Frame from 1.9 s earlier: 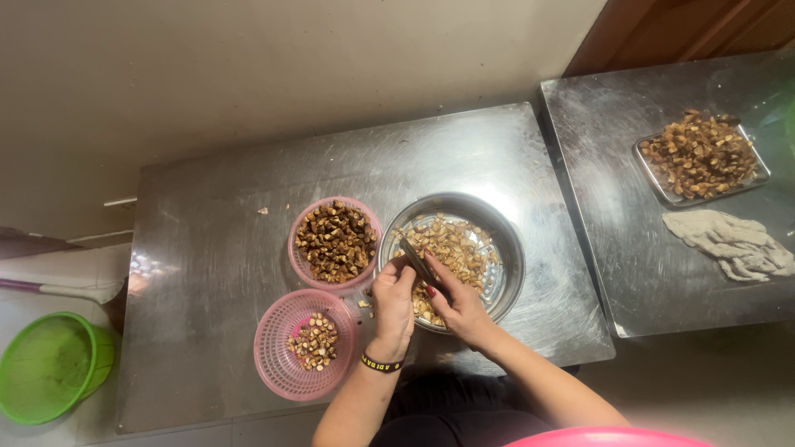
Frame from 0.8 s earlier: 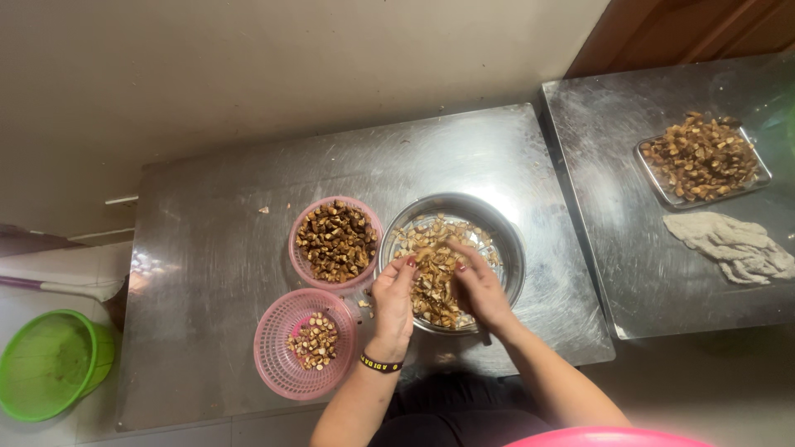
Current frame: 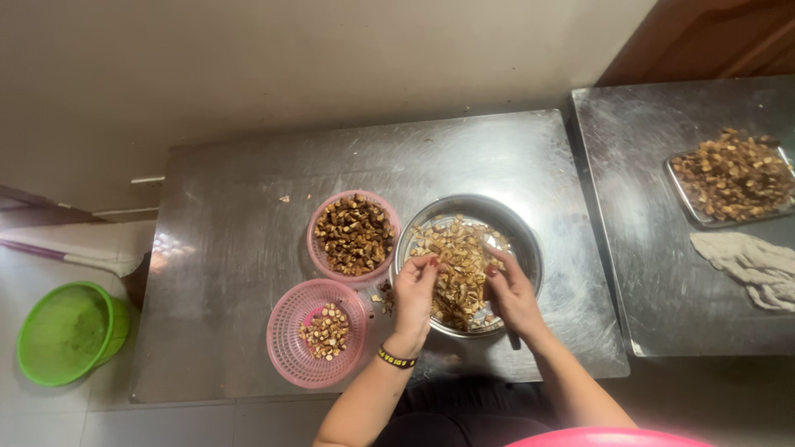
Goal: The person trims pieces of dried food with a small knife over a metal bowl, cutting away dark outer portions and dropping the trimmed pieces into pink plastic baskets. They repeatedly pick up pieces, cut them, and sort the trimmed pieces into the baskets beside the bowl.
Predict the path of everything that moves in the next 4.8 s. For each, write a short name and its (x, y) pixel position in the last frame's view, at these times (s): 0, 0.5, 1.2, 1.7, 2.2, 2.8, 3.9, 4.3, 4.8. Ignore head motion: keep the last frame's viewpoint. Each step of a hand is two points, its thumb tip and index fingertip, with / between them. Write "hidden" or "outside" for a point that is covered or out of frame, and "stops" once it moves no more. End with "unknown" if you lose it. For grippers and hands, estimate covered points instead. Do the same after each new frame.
small knife: (496, 283) (494, 276) (447, 284) (435, 289) (458, 299) (457, 292) (481, 296) (458, 289) (464, 289)
dark dried food piece: hidden hidden (381, 251) (410, 271) (436, 270) (431, 274) (441, 274) stops
left hand: (435, 264)/(437, 257) (404, 248)/(407, 237) (381, 247)/(384, 238) (418, 276)/(424, 262) (436, 276)/(439, 262) (447, 282)/(432, 249) (444, 279)/(415, 233) stops
right hand: (489, 273)/(483, 247) (491, 275)/(485, 248) (456, 285)/(439, 262) (440, 302)/(435, 268) (461, 293)/(449, 270) (459, 308)/(455, 273) (479, 284)/(469, 255) (465, 299)/(453, 270) (471, 304)/(463, 271)

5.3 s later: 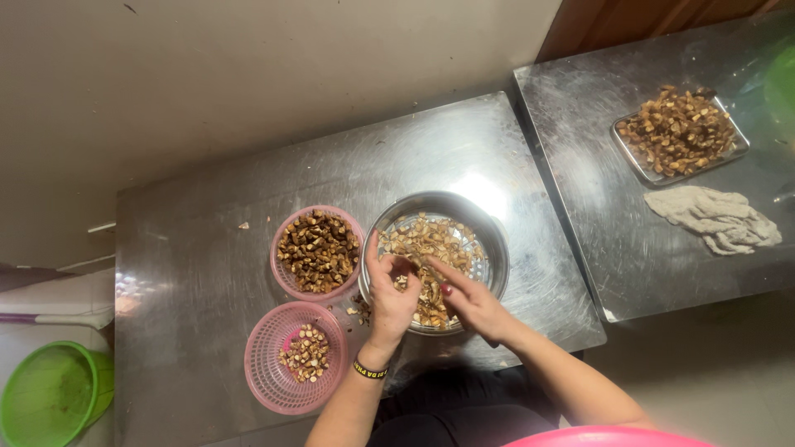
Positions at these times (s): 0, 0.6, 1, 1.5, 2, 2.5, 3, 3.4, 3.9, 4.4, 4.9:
small knife: (443, 286) (454, 286) (438, 285) (439, 285) (445, 267) (436, 280) (427, 276) (428, 285) (449, 285) (436, 298) (439, 279)
left hand: (416, 274)/(375, 231) (415, 273)/(368, 231) (419, 277)/(371, 231) (417, 274)/(367, 232) (416, 272)/(370, 233) (419, 269)/(422, 262) (417, 273)/(419, 269) (416, 282)/(416, 274) (414, 287)/(414, 282) (417, 286)/(417, 284) (400, 271)/(397, 267)
right hand: (444, 287)/(430, 257) (446, 282)/(434, 251) (440, 286)/(425, 263) (443, 290)/(426, 261) (448, 267)/(434, 251) (441, 286)/(429, 260) (434, 292)/(424, 258) (434, 299)/(421, 268) (447, 285)/(434, 260) (435, 304)/(423, 275) (434, 280)/(423, 253)

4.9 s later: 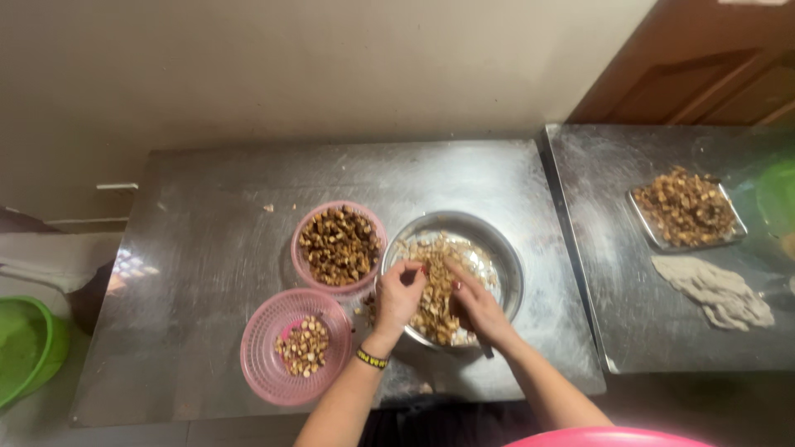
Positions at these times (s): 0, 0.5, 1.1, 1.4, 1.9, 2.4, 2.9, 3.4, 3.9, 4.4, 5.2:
small knife: (458, 288) (444, 284) (463, 272) (478, 273) (461, 288) (440, 301) (459, 299) (465, 293) (451, 284) (445, 288) (446, 288)
dark dried food piece: hidden hidden hidden hidden (342, 255) (409, 277) (442, 281) (435, 272) (434, 276) (425, 274) (425, 275)
left hand: (422, 272)/(420, 268) (429, 270)/(427, 273) (431, 265)/(435, 256) (347, 234)/(347, 227) (344, 256)/(339, 247) (417, 282)/(418, 263) (448, 284)/(452, 281) (434, 274)/(436, 263) (444, 276)/(448, 267) (430, 271)/(438, 262) (430, 269)/(434, 264)
right hand: (455, 287)/(447, 260) (443, 286)/(436, 264) (466, 270)/(455, 251) (482, 273)/(471, 253) (466, 288)/(453, 272) (444, 304)/(432, 280) (458, 303)/(456, 274) (464, 296)/(457, 264) (452, 294)/(449, 271) (447, 301)/(445, 266) (451, 298)/(446, 263)

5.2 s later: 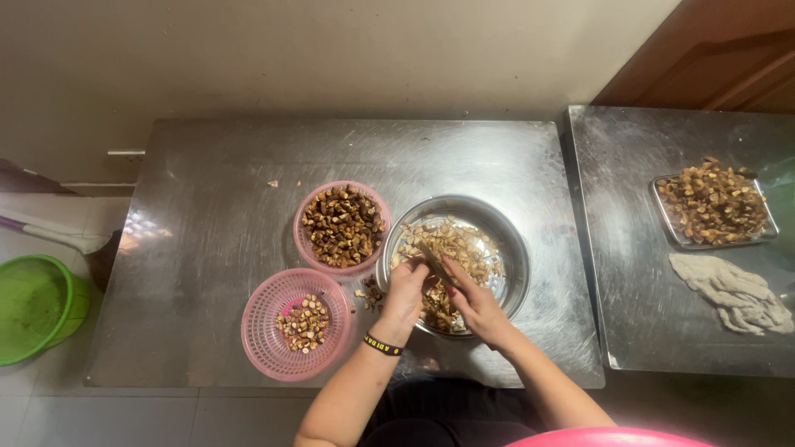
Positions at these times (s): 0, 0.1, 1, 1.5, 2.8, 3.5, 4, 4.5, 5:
small knife: (445, 278) (444, 277) (477, 277) (471, 279) (437, 283) (458, 281) (454, 287) (447, 280) (471, 278)
dark dried food piece: hidden hidden hidden (347, 233) (417, 270) (441, 265) (430, 263) (432, 271) (431, 258)
left hand: (430, 257)/(435, 252) (431, 259)/(436, 255) (428, 254)/(428, 253) (351, 232)/(351, 224) (422, 272)/(429, 263) (436, 274)/(440, 266) (432, 267)/(438, 260) (439, 271)/(444, 270) (432, 260)/(430, 253)
right hand: (449, 289)/(447, 253) (447, 289)/(445, 254) (472, 270)/(465, 247) (466, 276)/(460, 253) (439, 300)/(440, 262) (462, 280)/(450, 262) (454, 289)/(449, 258) (450, 292)/(449, 267) (473, 275)/(466, 256)

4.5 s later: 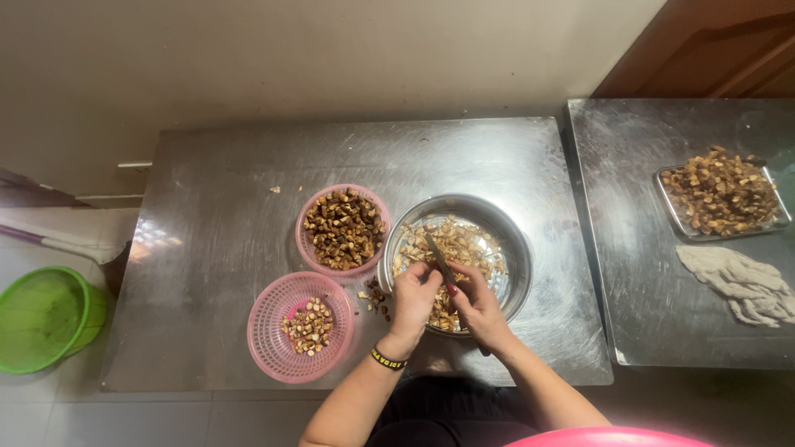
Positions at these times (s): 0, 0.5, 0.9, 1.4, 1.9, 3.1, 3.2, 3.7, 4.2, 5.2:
small knife: (448, 278) (473, 276) (476, 271) (477, 277) (467, 283) (450, 286) (461, 285) (442, 283) stops
dark dried food piece: hidden hidden hidden hidden (350, 249) (426, 266) stops
left hand: (440, 270)/(446, 268) (434, 258)/(431, 252) (437, 263)/(439, 249) (399, 250)/(411, 229) (355, 245)/(358, 237) (422, 273)/(428, 260) (419, 272)/(424, 256) (432, 277)/(441, 264) (425, 271)/(435, 257) (429, 270)/(439, 255)
right hand: (451, 290)/(450, 265) (475, 272)/(467, 254) (478, 272)/(470, 251) (477, 272)/(470, 248) (466, 282)/(457, 256) (454, 288)/(444, 264) (460, 285)/(452, 258) (442, 298)/(446, 269) (448, 305)/(444, 265) (449, 302)/(446, 265)

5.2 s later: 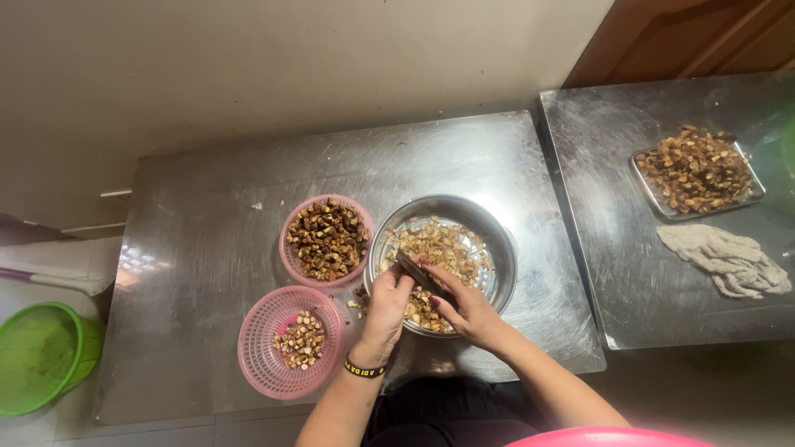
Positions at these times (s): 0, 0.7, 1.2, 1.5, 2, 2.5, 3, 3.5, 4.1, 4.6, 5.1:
small knife: (430, 284) (430, 285) (429, 276) (452, 280) (430, 280) (444, 283) (442, 281) (431, 278) (451, 283) (434, 278) (466, 280)
dark dried food piece: (407, 269) (408, 270) (411, 269) (415, 257) (409, 268) (425, 267) (418, 264) (415, 268) (423, 263) (417, 268) (428, 267)
right hand: (435, 301)/(429, 264) (437, 305)/(428, 267) (432, 292)/(429, 262) (451, 277)/(443, 251) (437, 297)/(430, 259) (446, 282)/(432, 265) (445, 288)/(441, 253) (437, 293)/(433, 263) (452, 287)/(444, 258) (437, 294)/(434, 264) (466, 279)/(457, 253)

